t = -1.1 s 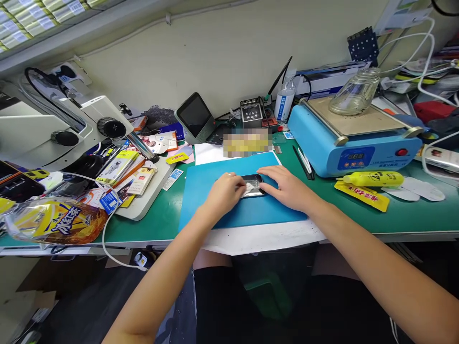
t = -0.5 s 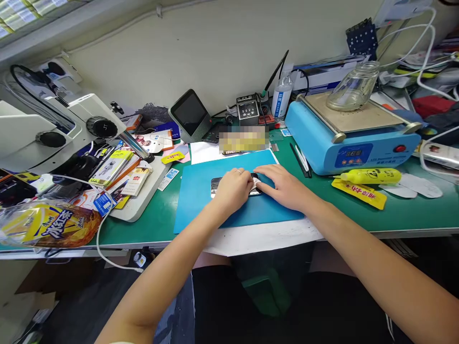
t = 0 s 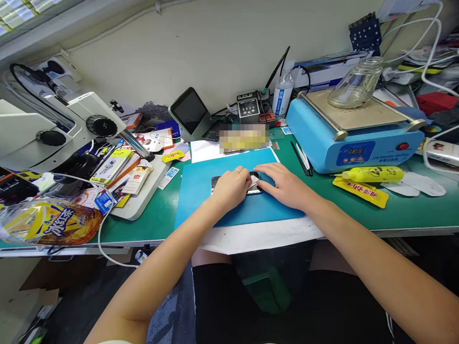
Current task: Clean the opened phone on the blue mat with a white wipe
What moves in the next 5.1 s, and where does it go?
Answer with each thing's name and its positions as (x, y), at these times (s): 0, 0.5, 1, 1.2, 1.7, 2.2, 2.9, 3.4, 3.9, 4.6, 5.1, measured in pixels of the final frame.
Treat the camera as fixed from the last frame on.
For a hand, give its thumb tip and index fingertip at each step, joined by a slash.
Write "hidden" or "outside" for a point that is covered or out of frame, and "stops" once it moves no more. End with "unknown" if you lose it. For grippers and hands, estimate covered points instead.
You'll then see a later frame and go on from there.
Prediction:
small white wipe: (254, 181) (252, 182) (238, 182) (260, 181) (223, 182) (217, 181) (220, 182) (238, 179) (237, 172) (256, 172) (249, 177)
left hand: (247, 179)/(247, 182) (246, 181)/(244, 184) (233, 184)/(233, 187) (257, 180)/(256, 183) (217, 182)/(217, 186) (215, 183)/(215, 187) (215, 183)/(215, 188) (233, 176)/(233, 181) (234, 173)/(234, 177) (252, 172)/(252, 176) (246, 175)/(246, 179)
right hand: (257, 182)/(250, 171) (258, 178)/(251, 170) (261, 174)/(251, 167) (260, 173)/(252, 167) (261, 173)/(252, 167) (261, 173)/(253, 167) (258, 175)/(252, 168) (258, 174)/(252, 166) (260, 172)/(252, 167) (264, 170)/(252, 167) (265, 169)/(252, 166)

